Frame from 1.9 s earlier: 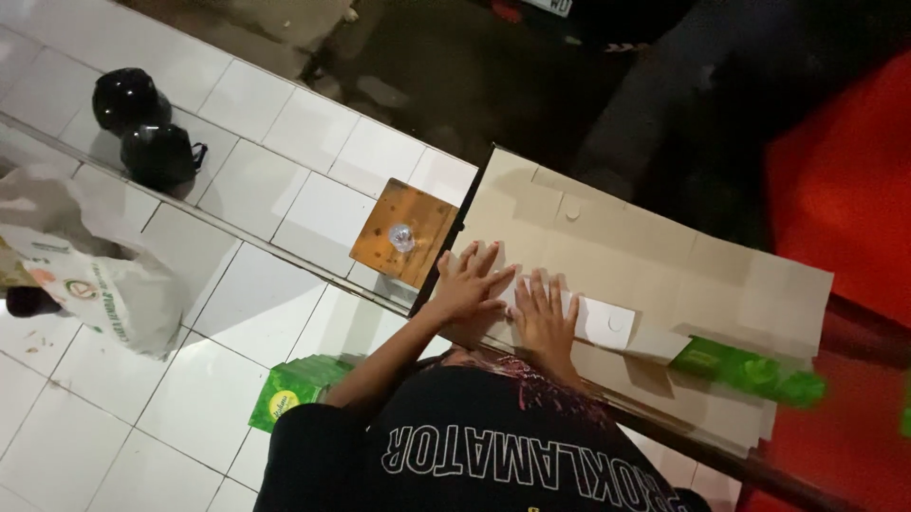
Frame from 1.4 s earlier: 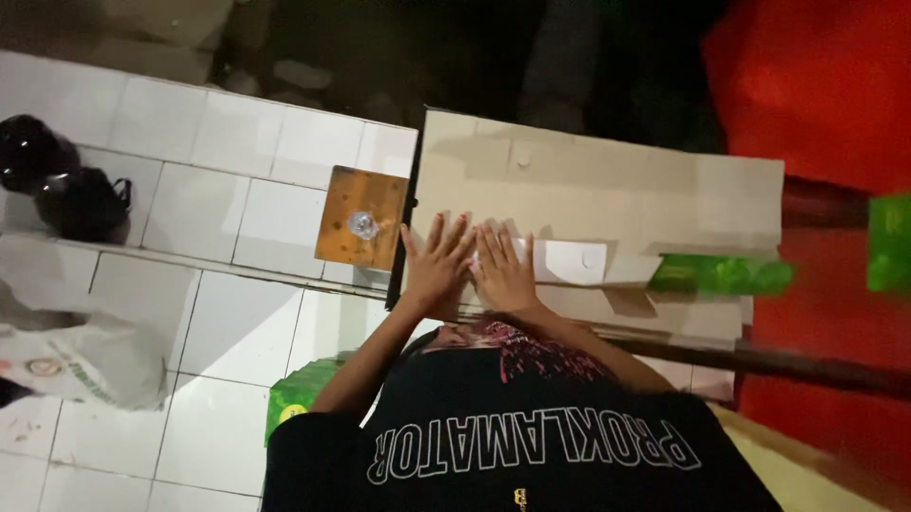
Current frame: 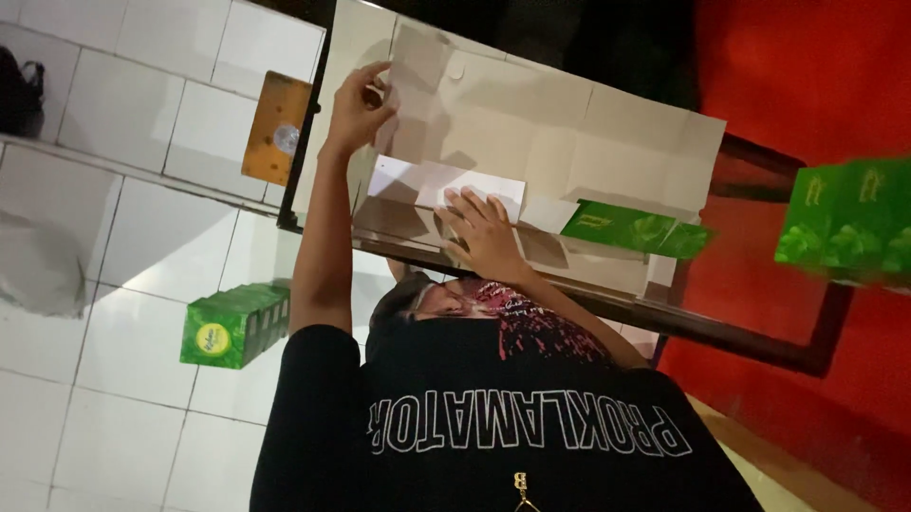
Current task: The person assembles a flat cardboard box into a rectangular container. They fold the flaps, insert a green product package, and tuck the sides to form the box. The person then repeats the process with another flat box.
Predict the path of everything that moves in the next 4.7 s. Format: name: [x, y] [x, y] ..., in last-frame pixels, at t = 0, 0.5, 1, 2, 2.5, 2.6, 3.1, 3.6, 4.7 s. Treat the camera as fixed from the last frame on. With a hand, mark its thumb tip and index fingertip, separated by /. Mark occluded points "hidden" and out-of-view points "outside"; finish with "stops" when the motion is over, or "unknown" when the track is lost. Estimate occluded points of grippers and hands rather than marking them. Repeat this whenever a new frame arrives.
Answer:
green printed cardboard bakery box: [541, 178] [536, 176] [532, 179] [528, 191] [531, 190] [533, 190] [536, 183] [535, 178] [494, 175]
left hand: [397, 105]/[390, 63] [391, 120]/[383, 87] [391, 117]/[388, 93] [397, 94]/[400, 63] [398, 134]/[410, 127] [420, 145]/[418, 137] [416, 146]/[413, 107] [422, 142]/[411, 98] [372, 77]/[382, 89]
right hand: [445, 245]/[440, 207] [387, 209]/[391, 181] [392, 208]/[388, 170] [420, 159]/[427, 135] [433, 158]/[423, 126] [433, 151]/[424, 123] [422, 134]/[424, 94] [456, 155]/[472, 122] [454, 181]/[485, 130]

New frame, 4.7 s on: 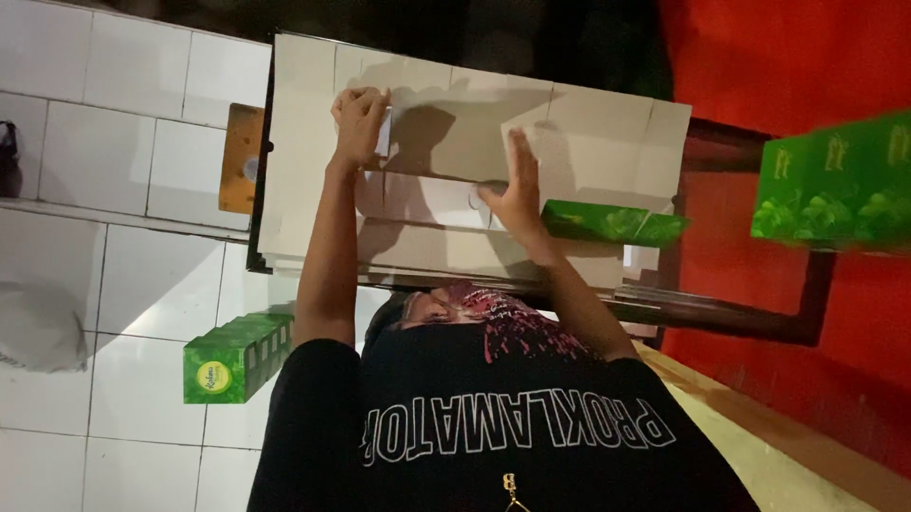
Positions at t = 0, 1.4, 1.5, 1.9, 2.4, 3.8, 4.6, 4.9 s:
green printed cardboard bakery box: [515, 178] [510, 185] [509, 190] [508, 194] [505, 181] [481, 242] stops
left hand: [384, 93]/[392, 103] [447, 172]/[413, 104] [441, 166]/[412, 106] [442, 165]/[401, 105] [435, 150]/[405, 88] [483, 187]/[467, 158] [497, 223]/[474, 156] [491, 200]/[478, 156]
right hand: [475, 188]/[504, 134] [480, 169]/[484, 133] [481, 170]/[482, 135] [449, 162]/[442, 131] [417, 144]/[420, 116] [515, 259]/[518, 227] [504, 237]/[513, 201] [517, 218]/[516, 198]

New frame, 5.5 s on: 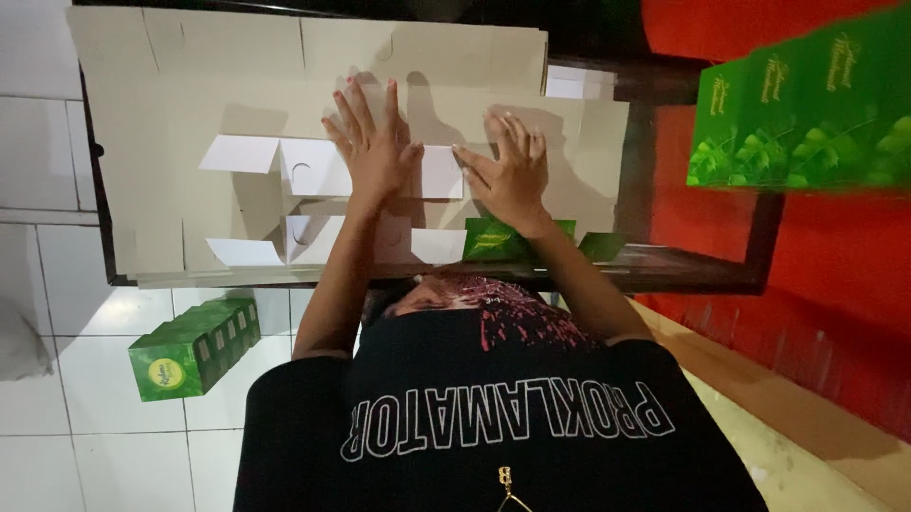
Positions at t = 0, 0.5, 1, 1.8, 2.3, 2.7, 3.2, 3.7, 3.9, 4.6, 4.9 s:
green printed cardboard bakery box: [420, 203] [423, 209] [416, 202] [438, 210] [368, 200] [355, 199] [344, 206] [347, 204] [346, 203] [361, 195] [362, 196]
left hand: [421, 144]/[391, 82] [427, 157]/[380, 69] [411, 117]/[377, 61] [483, 138]/[512, 79] [401, 129]/[420, 119] [434, 181]/[426, 173] [464, 211]/[433, 151] [462, 213]/[436, 156] [456, 215]/[433, 154] [502, 191]/[506, 145] [502, 185]/[506, 143]
right hand: [465, 171]/[458, 151] [445, 171]/[439, 158] [527, 177]/[516, 142] [538, 182]/[604, 125] [510, 137]/[522, 124] [504, 173]/[501, 139] [482, 200]/[479, 145] [423, 171]/[406, 133] [448, 158]/[436, 121] [559, 124]/[585, 69] [570, 152]/[547, 139]

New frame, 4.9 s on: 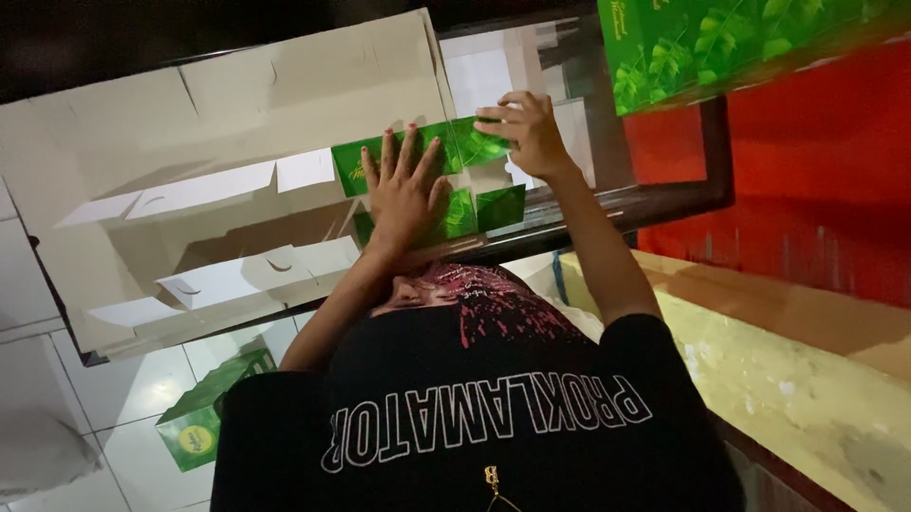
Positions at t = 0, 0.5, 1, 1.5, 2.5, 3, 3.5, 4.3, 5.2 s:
green printed cardboard bakery box: [302, 220] [302, 220] [295, 220] [297, 227] [302, 216] [298, 211] [287, 212] [294, 174] [248, 179]
left hand: [444, 180]/[436, 138] [443, 173]/[433, 133] [438, 215]/[435, 185] [398, 227]/[390, 214] [410, 207]/[409, 141] [422, 230]/[408, 142] [442, 259]/[455, 237] [440, 260]/[455, 234] [436, 141]/[416, 100]
right hand: [504, 132]/[477, 124] [469, 150]/[453, 122] [569, 130]/[556, 112] [516, 177]/[503, 166] [482, 110]/[475, 93] [443, 114]/[437, 104] [423, 74]/[418, 65] [499, 220]/[513, 175] [431, 163]/[427, 120]

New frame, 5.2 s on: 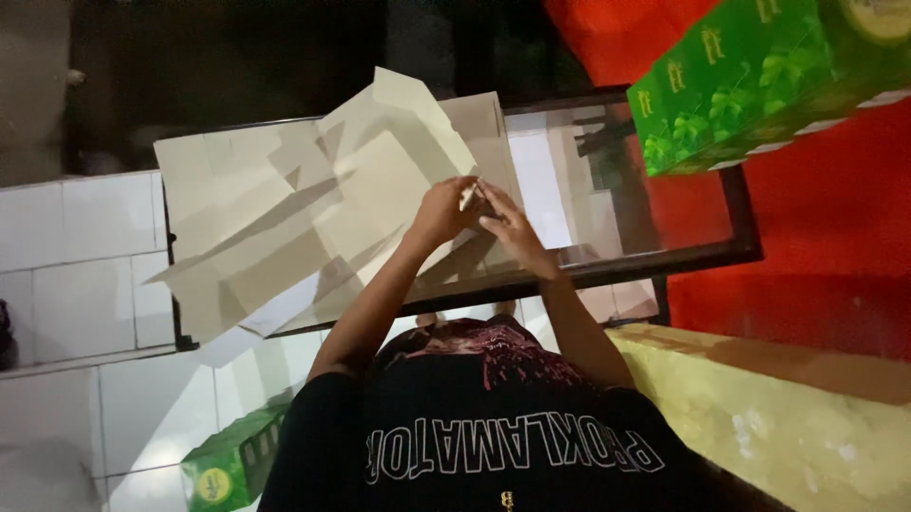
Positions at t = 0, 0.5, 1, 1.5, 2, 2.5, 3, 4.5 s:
green printed cardboard bakery box: [335, 228] [425, 181] [468, 191] [472, 211] [465, 221] [480, 223] [413, 211] [364, 243]
left hand: [486, 202]/[471, 169] [499, 173]/[501, 145] [500, 227]/[496, 213] [510, 254]/[506, 237] [510, 275]/[520, 259] [511, 295]/[518, 257] [470, 225]/[459, 200] [392, 243]/[405, 223]
right hand: [480, 220]/[478, 185] [535, 187]/[538, 173] [531, 213]/[534, 203] [522, 241]/[536, 238] [528, 274]/[540, 262] [530, 271]/[553, 215] [496, 233]/[509, 189] [424, 245]/[465, 197]

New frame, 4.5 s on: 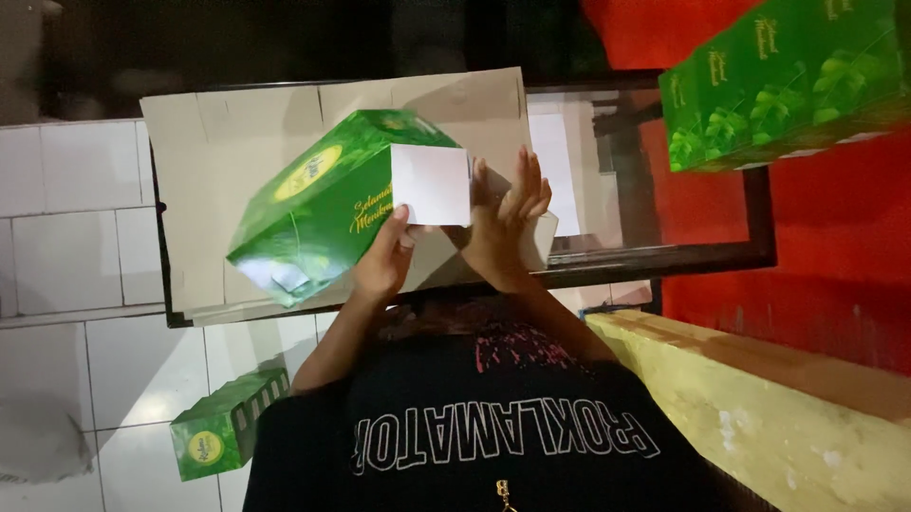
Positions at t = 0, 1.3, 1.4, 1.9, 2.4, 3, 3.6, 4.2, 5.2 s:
green printed cardboard bakery box: [370, 206] [380, 248] [385, 259] [383, 259] [375, 253] [350, 268] [359, 229] [413, 191] [419, 168]
left hand: [400, 209]/[414, 190] [457, 242]/[448, 224] [454, 239]/[442, 226] [460, 252]/[456, 227] [466, 240]/[458, 215] [472, 226]/[466, 193] [478, 224]/[471, 195] [530, 209]/[502, 182] [508, 179]/[492, 140]
right hand: [432, 214]/[480, 166] [475, 212]/[481, 209] [475, 210]/[481, 209] [476, 218]/[477, 213] [476, 223]/[485, 228] [461, 243]/[472, 238] [455, 237]/[465, 195] [474, 224]/[501, 177] [478, 228]/[525, 165]

